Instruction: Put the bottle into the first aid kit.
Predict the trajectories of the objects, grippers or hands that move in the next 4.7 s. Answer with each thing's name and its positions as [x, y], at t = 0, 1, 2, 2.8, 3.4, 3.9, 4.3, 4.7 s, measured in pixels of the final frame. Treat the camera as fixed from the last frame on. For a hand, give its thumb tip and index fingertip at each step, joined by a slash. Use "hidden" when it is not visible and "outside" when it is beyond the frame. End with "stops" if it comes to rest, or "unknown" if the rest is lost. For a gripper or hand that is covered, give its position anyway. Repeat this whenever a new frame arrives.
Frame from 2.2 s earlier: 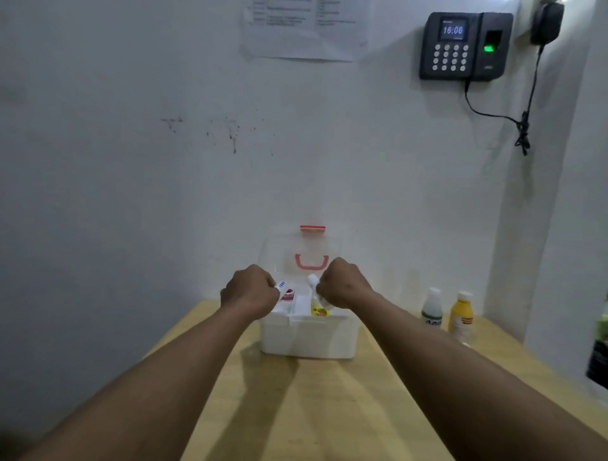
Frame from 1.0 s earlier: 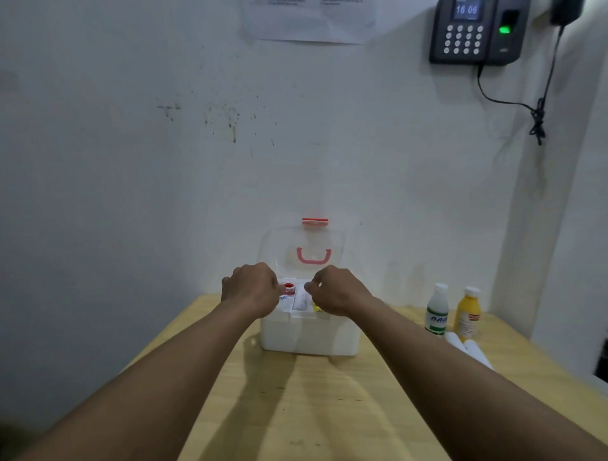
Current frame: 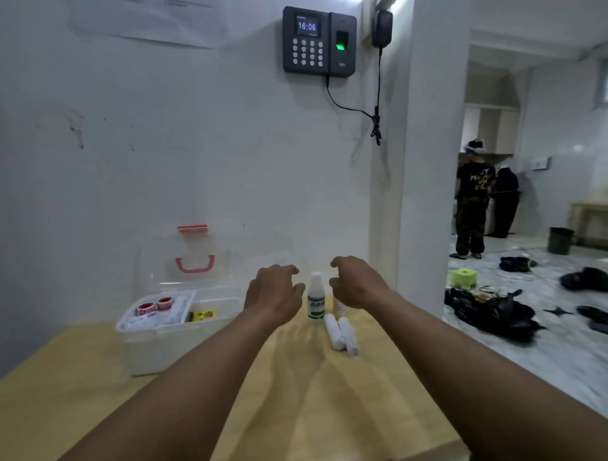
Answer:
white bottle with green label: [316, 298] [320, 298] [278, 266] [217, 276] [226, 301] [227, 292] stops
yellow bottle with white cap: [340, 306] [343, 296] [311, 269] [248, 264] [247, 270] [236, 268] [220, 287] [223, 303]
left hand: [302, 280]/[296, 266] [317, 279]/[321, 268] [275, 241]/[281, 231] [214, 258]/[225, 244] [227, 288]/[233, 274] [215, 285]/[221, 267] [192, 285]/[198, 260] [194, 284]/[197, 259]
right hand: [333, 277]/[334, 266] [343, 279]/[336, 270] [310, 243]/[307, 238] [251, 237]/[249, 229] [249, 245]/[246, 236] [237, 243]/[235, 234] [221, 262]/[217, 252] [220, 288]/[218, 279]

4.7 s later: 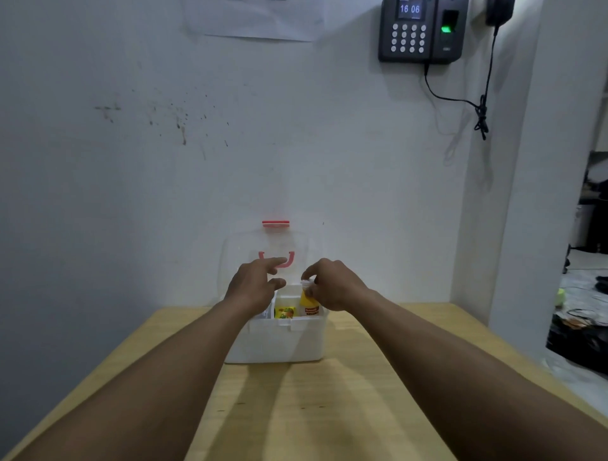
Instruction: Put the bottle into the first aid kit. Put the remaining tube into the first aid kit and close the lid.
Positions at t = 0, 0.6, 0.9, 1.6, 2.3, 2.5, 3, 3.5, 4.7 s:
white tube-shaped roll: [423, 349] [423, 349] [423, 349] [423, 349] [423, 349] [423, 356] [412, 332] [367, 289] [296, 289]
white tube-shaped roll: [443, 357] [443, 357] [443, 357] [443, 357] [443, 357] [447, 360] [459, 357] [413, 304] [321, 281]
left hand: [282, 280]/[284, 255] [287, 278]/[287, 255] [320, 261]/[318, 244] [420, 313]/[410, 293] [421, 336]/[423, 331] [430, 334]/[420, 335] [416, 322]/[409, 324] [375, 274]/[365, 263] [296, 286]/[296, 263]
right hand: [306, 287]/[303, 276] [311, 293]/[311, 275] [353, 276]/[347, 262] [446, 316]/[445, 292] [451, 343]/[434, 333] [449, 341]/[433, 339] [442, 333]/[447, 323] [402, 283]/[400, 269] [322, 271]/[323, 254]

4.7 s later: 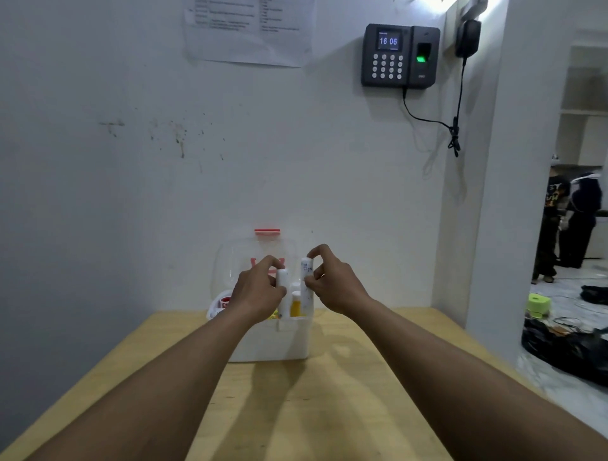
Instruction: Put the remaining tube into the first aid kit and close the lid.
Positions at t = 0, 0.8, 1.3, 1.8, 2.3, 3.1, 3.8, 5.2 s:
white tube-shaped roll: [284, 292] [283, 300] [287, 305] [288, 311] [290, 313] [290, 313] hidden hidden
white tube-shaped roll: [307, 284] [300, 298] [305, 310] [306, 311] [306, 311] [306, 311] hidden hidden
left hand: [284, 289]/[284, 268] [286, 297]/[284, 279] [287, 301]/[287, 289] [274, 304]/[291, 301] [278, 255]/[275, 242] [250, 236]/[242, 225] [231, 270]/[233, 291] [253, 329]/[235, 293]
right hand: [308, 275]/[309, 259] [300, 294]/[300, 277] [318, 302]/[304, 304] [322, 301]/[308, 303] [303, 259]/[310, 248] [285, 235]/[297, 232] [296, 279]/[298, 268] [271, 326]/[293, 291]

